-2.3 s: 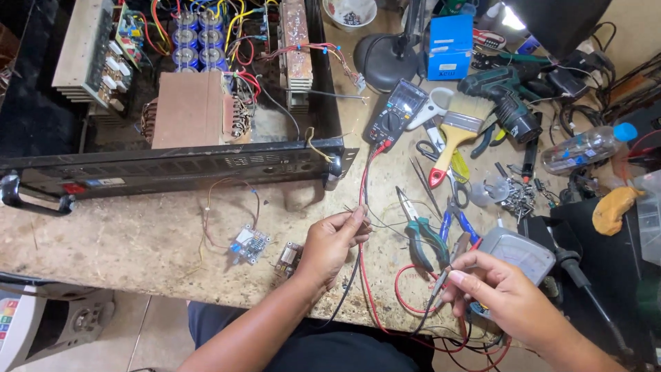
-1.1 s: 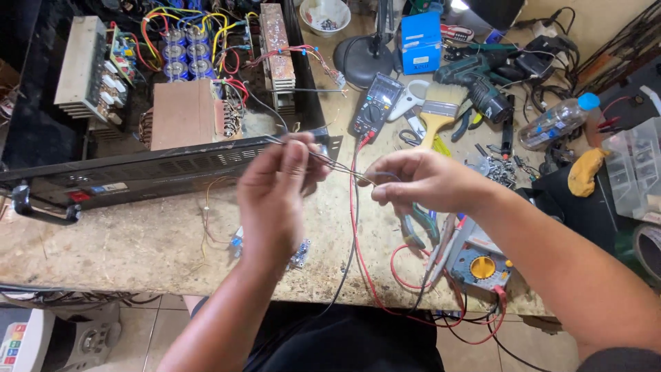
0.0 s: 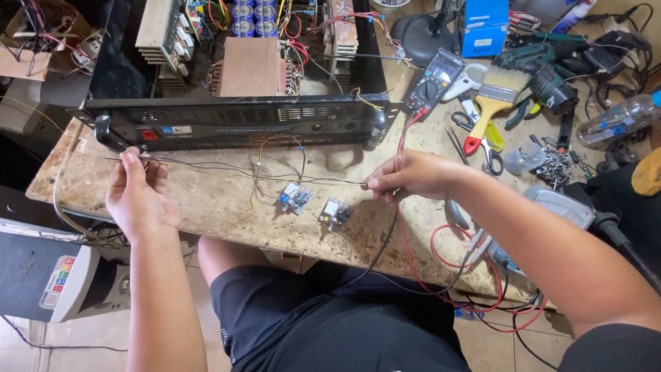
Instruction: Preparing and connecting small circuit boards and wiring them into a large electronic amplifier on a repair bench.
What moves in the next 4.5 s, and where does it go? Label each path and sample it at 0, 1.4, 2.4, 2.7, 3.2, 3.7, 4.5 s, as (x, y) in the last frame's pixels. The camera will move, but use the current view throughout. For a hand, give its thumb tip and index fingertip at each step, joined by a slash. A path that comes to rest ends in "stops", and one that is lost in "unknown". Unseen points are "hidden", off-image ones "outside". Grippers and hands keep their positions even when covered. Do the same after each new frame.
thin dark wires: (248, 173) (308, 271) (335, 279) (338, 278) (334, 286) (336, 272) (336, 267)
left hand: (129, 154)/(135, 149) (300, 276)/(309, 275) (328, 279)/(335, 282) (331, 282)/(337, 284) (331, 289)/(334, 296) (332, 277)/(338, 266) (330, 272)/(335, 272)
right hand: (372, 187)/(372, 194) (317, 276)/(315, 256) (345, 284)/(345, 275) (345, 284)/(345, 263) (338, 287)/(337, 276) (341, 279)/(338, 272) (346, 276)/(342, 259)

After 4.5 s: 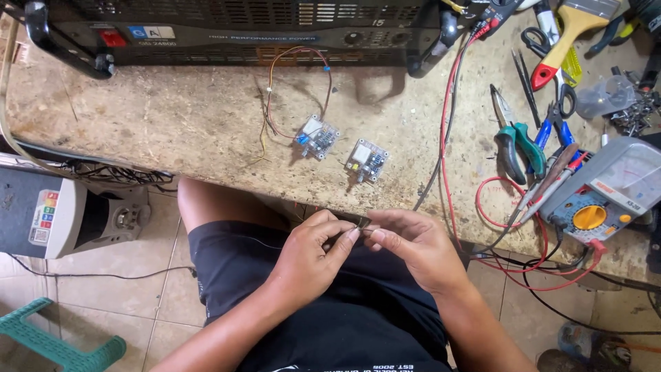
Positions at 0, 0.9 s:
right hand: (373, 237)/(368, 216) (376, 233)/(371, 232)

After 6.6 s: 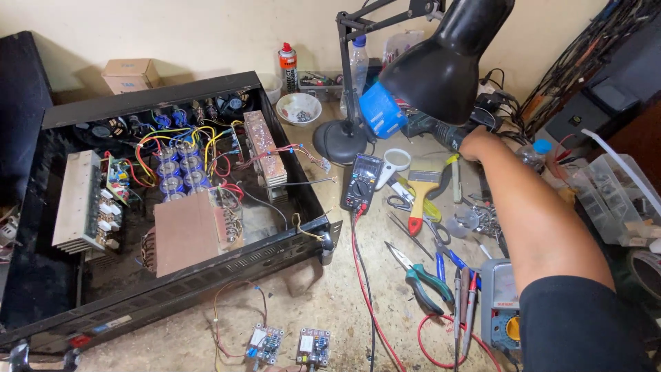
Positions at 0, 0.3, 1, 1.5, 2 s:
thin dark wires: hidden (307, 369) outside outside outside
yellow-handled wire stripper: hidden (495, 117) outside outside outside
right hand: (464, 150)/(487, 130) (503, 114)/(509, 120) outside outside outside

